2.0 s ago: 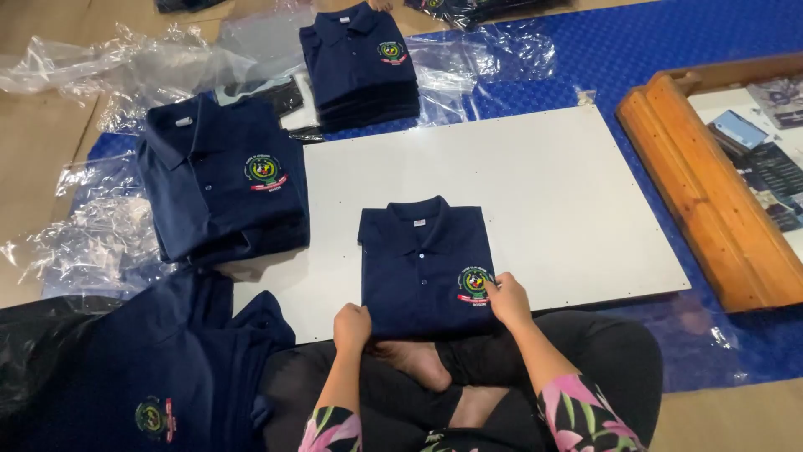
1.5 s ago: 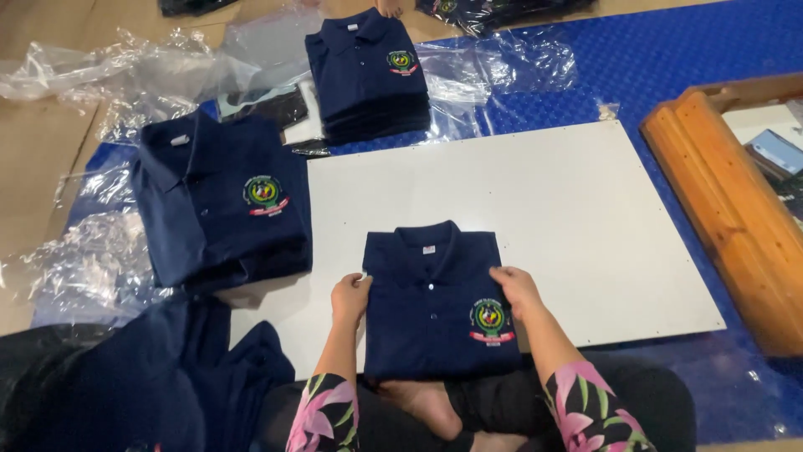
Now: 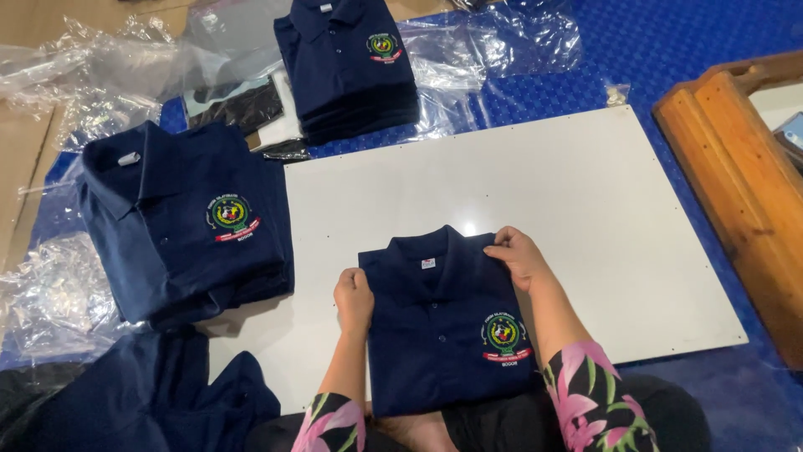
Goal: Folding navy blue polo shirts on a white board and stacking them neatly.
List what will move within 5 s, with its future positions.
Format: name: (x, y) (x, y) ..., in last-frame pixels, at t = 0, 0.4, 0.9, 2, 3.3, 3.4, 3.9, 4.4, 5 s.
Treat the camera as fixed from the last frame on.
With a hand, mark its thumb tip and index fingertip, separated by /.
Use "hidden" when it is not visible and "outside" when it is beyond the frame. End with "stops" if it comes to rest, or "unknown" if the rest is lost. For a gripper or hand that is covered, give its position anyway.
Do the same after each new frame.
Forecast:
folded navy polo shirt: (444, 328) (440, 324) (435, 317) (436, 315) (433, 312) (434, 313) (435, 313) (440, 308) (442, 324)
left hand: (356, 275)/(365, 274) (363, 258)/(360, 273) (354, 256)/(353, 264) (372, 276)/(350, 261) (373, 337)/(366, 338) (371, 335)/(365, 338) (367, 336)/(362, 344) (378, 347)/(366, 345) (352, 350)/(360, 360)
right hand: (481, 254)/(494, 245) (489, 229)/(500, 239) (493, 232)/(498, 242) (465, 252)/(489, 223) (497, 296)/(504, 297) (502, 297)/(506, 298) (510, 287)/(517, 290) (506, 302)/(518, 298) (515, 303)/(516, 306)

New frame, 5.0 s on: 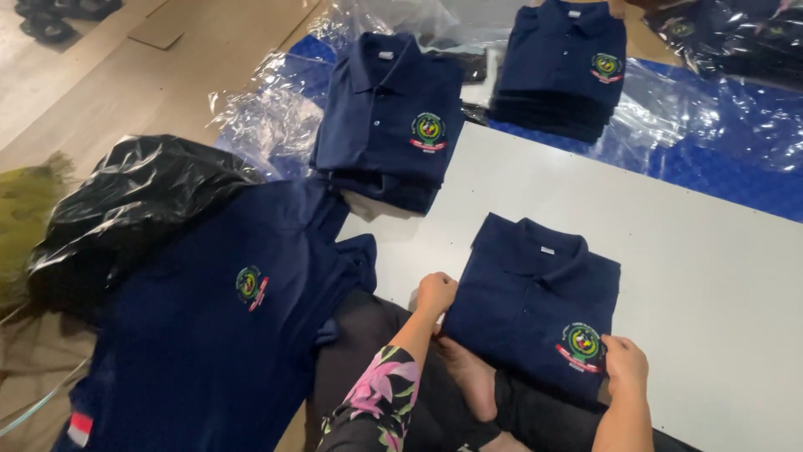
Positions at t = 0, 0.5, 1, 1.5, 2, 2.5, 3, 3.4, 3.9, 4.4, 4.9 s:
folded navy polo shirt: (533, 310) (535, 311) (455, 232) (397, 121) (398, 126) (397, 125) (396, 113) stops
navy polo shirt with flag patch: (220, 308) (220, 308) (220, 308) (220, 308) (220, 308) (220, 308) (220, 308) (220, 308) (239, 332) stops
left hand: (449, 284)/(453, 294) (482, 254)/(472, 252) (391, 189)/(391, 181) (358, 91)/(344, 71) (401, 99)/(396, 81) (401, 98)/(394, 76) (323, 212)/(313, 186) (303, 333)/(282, 312) (267, 339)/(268, 339) (303, 408)/(284, 391) (256, 400)/(227, 389)
right hand: (605, 336)/(602, 342) (600, 309)/(601, 310) (519, 211)/(524, 196) (441, 105)/(464, 83) (399, 96)/(415, 79) (400, 98)/(420, 76) (444, 269)/(461, 233) (425, 308)/(428, 285) (358, 338)/(347, 312) (320, 336)/(317, 333) (316, 322)/(321, 320)

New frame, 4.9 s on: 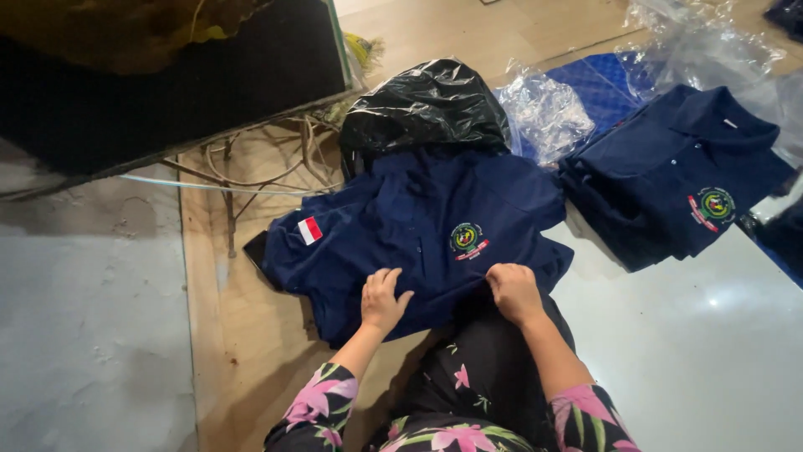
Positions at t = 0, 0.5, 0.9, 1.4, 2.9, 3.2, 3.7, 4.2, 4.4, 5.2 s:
navy polo shirt with flag patch: (418, 244) (434, 259) (581, 311) outside (698, 440) (685, 416) (658, 413) (637, 420) (635, 427) (615, 425)
left hand: (409, 294)/(399, 271) (422, 333)/(442, 294) (557, 329)/(584, 312) (642, 428)/(660, 419) (649, 357)/(626, 348) (606, 362)/(600, 359) (588, 383)/(586, 384) (649, 381)/(611, 361) (615, 373)/(609, 356) (626, 348)/(610, 346)
right hand: (487, 277)/(490, 278) (542, 306)/(540, 291) (746, 422)/(732, 395) outside (656, 428)/(686, 422) (662, 429)/(696, 425) (610, 440)/(610, 437) (671, 360)/(672, 355) (643, 346)/(653, 337) (740, 426)/(759, 430)

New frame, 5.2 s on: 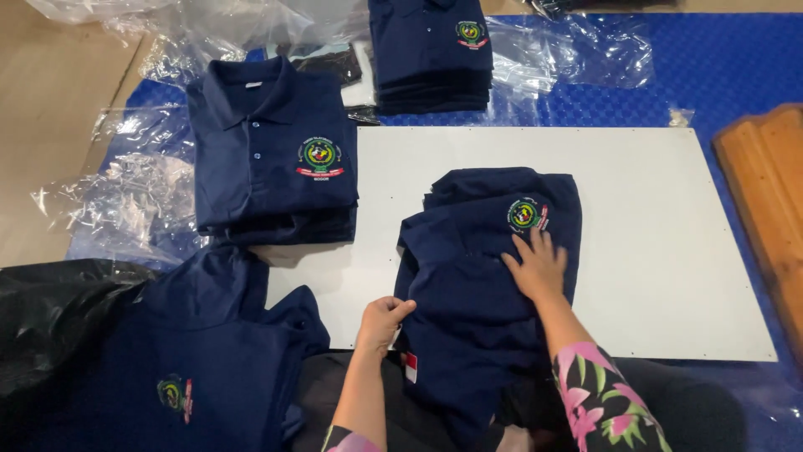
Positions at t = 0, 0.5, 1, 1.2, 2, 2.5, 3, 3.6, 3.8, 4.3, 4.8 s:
navy polo shirt with flag patch: (483, 289) (491, 286) (470, 259) (453, 292) (462, 294) (460, 292) (462, 292) (464, 291) (465, 290) stops
left hand: (415, 304)/(409, 312) (508, 357)/(497, 332) (413, 303)/(425, 279) (384, 318)/(388, 303) (446, 316)/(443, 297) (451, 323)/(454, 308) (463, 322)/(454, 302) (470, 327)/(451, 297) (471, 330)/(449, 295) (467, 329)/(448, 297) (461, 329)/(450, 309)
right hand: (507, 254)/(515, 239) (516, 296)/(540, 278) (532, 278)/(544, 256) (514, 342)/(529, 332) (579, 271)/(587, 256) (477, 290)/(470, 285) (489, 267)/(490, 269) (486, 259)/(492, 259) (476, 254)/(479, 255) (451, 259)/(453, 261) (466, 273)/(466, 264)

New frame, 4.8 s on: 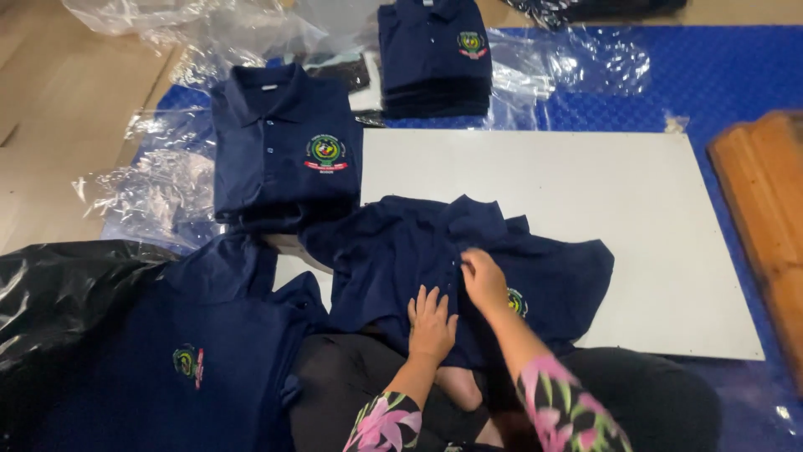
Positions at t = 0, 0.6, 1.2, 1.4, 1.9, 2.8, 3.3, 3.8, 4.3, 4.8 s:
left hand: (456, 317)/(446, 298) (441, 301)/(442, 293) (453, 303)/(456, 298) (450, 301)/(453, 294) (449, 298)/(452, 291) (449, 296)/(452, 296) (454, 298)/(452, 301) (449, 312)/(454, 304) (441, 301)/(445, 297) (453, 311)/(455, 304)
right hand: (463, 264)/(462, 256) (454, 304)/(465, 301) (462, 300)/(463, 297) (452, 296)/(461, 298) (456, 297)/(464, 302) (459, 292)/(458, 296) (459, 303)/(461, 306) (453, 299)/(461, 297) (470, 304)/(472, 304) (456, 295)/(467, 297)

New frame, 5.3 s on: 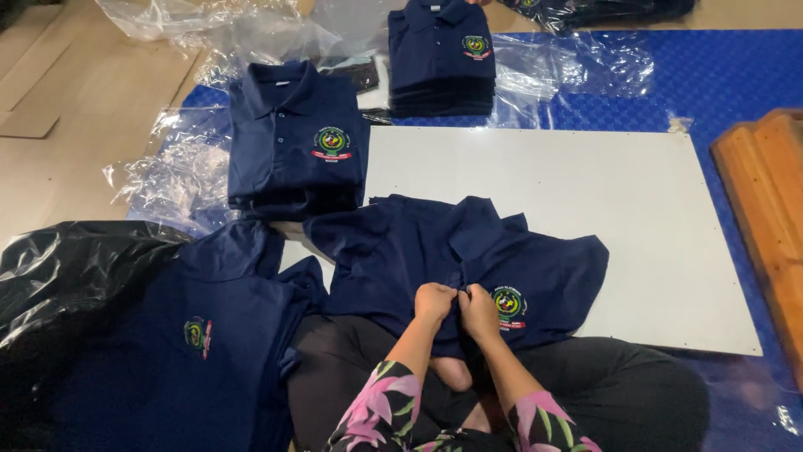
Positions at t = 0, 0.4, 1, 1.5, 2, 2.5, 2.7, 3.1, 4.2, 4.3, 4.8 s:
left hand: (454, 290)/(450, 293) (453, 290)/(451, 292) (453, 292)/(452, 293) (451, 288)/(450, 289) (448, 289)/(450, 290) (446, 292)/(449, 292) (452, 289)/(447, 295) (449, 293)/(441, 285) (444, 300)/(434, 275) (443, 300)/(432, 275) (450, 304)/(445, 294)
right hand: (460, 293)/(465, 292) (454, 292)/(457, 296) (458, 293)/(457, 296) (456, 294)/(454, 296) (450, 298)/(452, 302) (451, 298)/(450, 300) (453, 298)/(455, 302) (451, 302)/(453, 307) (448, 295)/(449, 299) (450, 297)/(450, 300) (458, 267)/(446, 257)

